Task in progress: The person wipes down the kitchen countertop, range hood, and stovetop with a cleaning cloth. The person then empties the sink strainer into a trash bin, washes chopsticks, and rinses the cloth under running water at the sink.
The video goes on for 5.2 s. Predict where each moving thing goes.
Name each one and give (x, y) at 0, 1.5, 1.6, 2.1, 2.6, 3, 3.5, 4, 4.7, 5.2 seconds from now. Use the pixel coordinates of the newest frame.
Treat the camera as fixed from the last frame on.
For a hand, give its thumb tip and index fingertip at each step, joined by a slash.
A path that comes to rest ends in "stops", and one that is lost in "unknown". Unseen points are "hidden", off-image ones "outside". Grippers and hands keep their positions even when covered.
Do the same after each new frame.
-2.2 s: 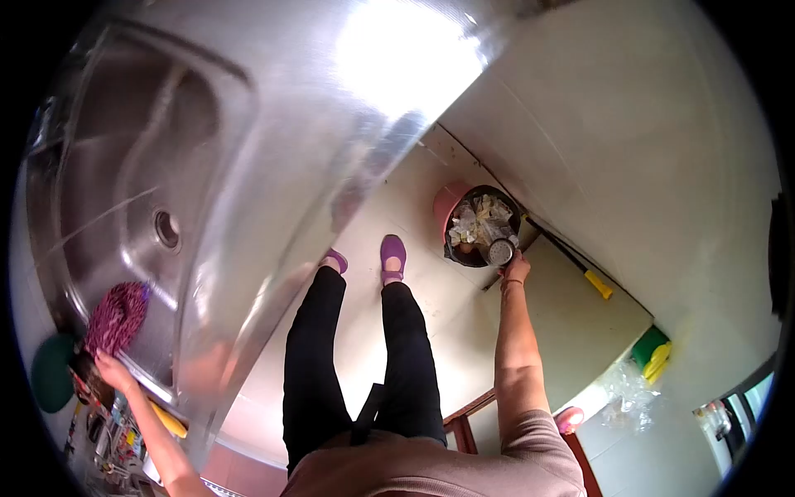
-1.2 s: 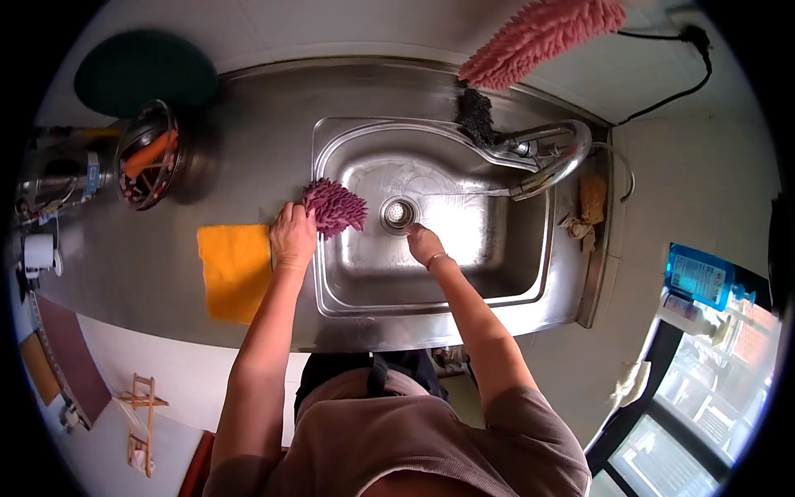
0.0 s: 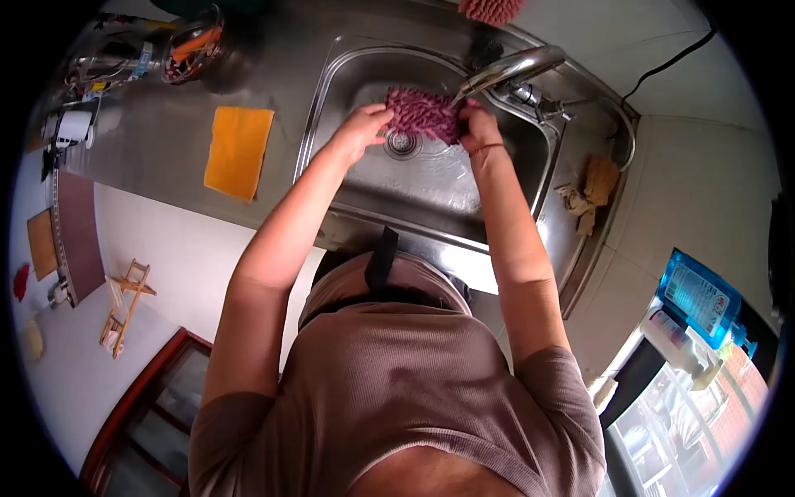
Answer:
purple chenille cleaning cloth: (424, 114) (422, 146) (434, 144) (436, 120) (444, 132) (442, 128) (435, 134) (422, 144) (427, 139) (422, 118)
left hand: (393, 111)/(397, 113) (425, 104)/(435, 113) (431, 105)/(438, 111) (406, 91)/(425, 102) (416, 88)/(427, 99) (407, 99)/(420, 107) (422, 116)/(436, 120) (422, 109)/(438, 114) (405, 104)/(418, 108) (406, 112)/(431, 116)
right hand: (457, 113)/(456, 97) (439, 111)/(440, 109) (447, 117)/(447, 111) (420, 115)/(422, 108) (412, 109)/(417, 111) (429, 114)/(433, 111) (466, 105)/(450, 102) (429, 105)/(435, 112) (434, 122)/(432, 106) (407, 126)/(416, 127)

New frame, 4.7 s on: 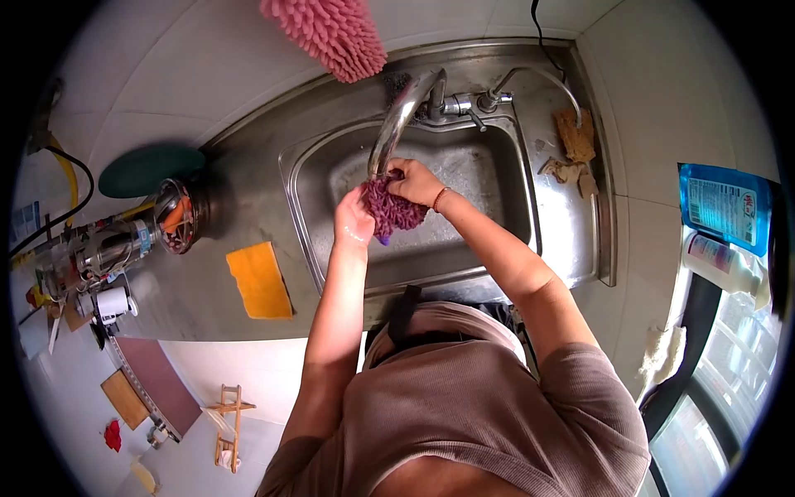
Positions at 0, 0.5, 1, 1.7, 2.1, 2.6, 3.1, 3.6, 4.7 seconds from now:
purple chenille cleaning cloth: (394, 207) (374, 199) (377, 212) (401, 202) (394, 205) (393, 218) (374, 199) (371, 200) (403, 199)
left hand: (360, 186)/(373, 182) (360, 199)/(382, 189) (367, 189)/(385, 183) (373, 186)/(393, 182) (372, 184)/(388, 181) (379, 178)/(397, 179) (363, 193)/(388, 191) (371, 185)/(389, 181) (392, 208)/(395, 205)
right hand: (387, 193)/(379, 179) (362, 218)/(371, 212) (372, 190)/(379, 192) (405, 157)/(392, 164) (370, 207)/(375, 199) (377, 187)/(384, 173) (374, 207)/(372, 190) (373, 207)/(379, 201) (404, 177)/(397, 169)

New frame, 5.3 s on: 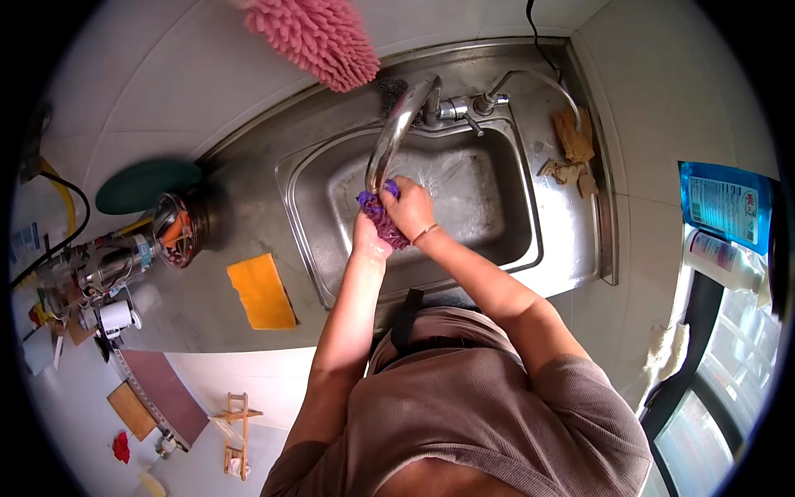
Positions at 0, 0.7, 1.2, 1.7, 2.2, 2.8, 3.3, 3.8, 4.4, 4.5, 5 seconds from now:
purple chenille cleaning cloth: (384, 216) (393, 219) (423, 209) (390, 214) (381, 219) (380, 217) (381, 215) (392, 208) (380, 205) (381, 201) (399, 197)
left hand: (373, 194)/(389, 190) (364, 179)/(383, 176) (370, 186)/(386, 184) (348, 178)/(365, 178) (371, 195)/(388, 192) (360, 189)/(382, 188) (370, 187)/(385, 185) (368, 176)/(386, 178) (374, 191)/(389, 181) (373, 188)/(387, 181) (366, 178)/(384, 171)
right hand: (381, 199)/(388, 193) (387, 184)/(388, 183) (370, 204)/(376, 203) (384, 215)/(371, 193) (381, 202)/(391, 202) (391, 198)/(384, 194) (386, 198)/(388, 192) (389, 191)/(382, 181) (376, 198)/(387, 192) (382, 190)/(389, 183) (435, 162)/(435, 162)

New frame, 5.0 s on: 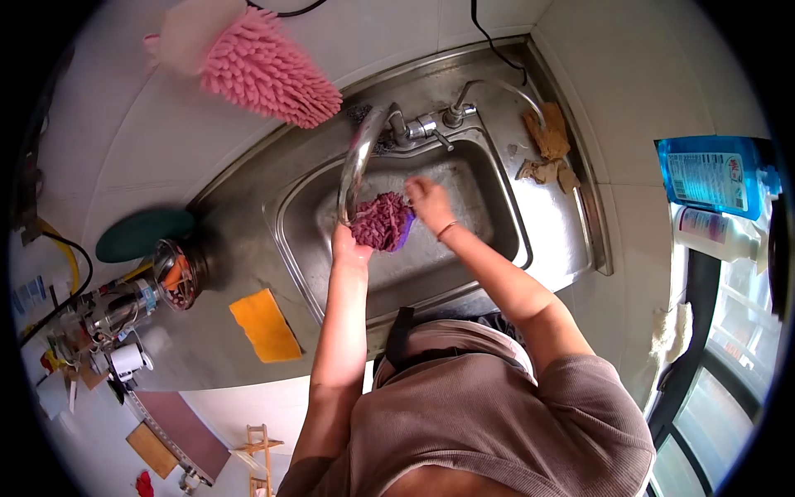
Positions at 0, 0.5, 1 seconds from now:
purple chenille cleaning cloth: (381, 221) (364, 229) (384, 288)
chrome faucet lever: (443, 140) (436, 148) (436, 162)
left hand: (346, 206)/(363, 198) (336, 222)/(349, 208) (364, 258)/(380, 250)
right hand: (410, 183)/(411, 182) (430, 183)/(443, 157) (375, 305)/(361, 274)

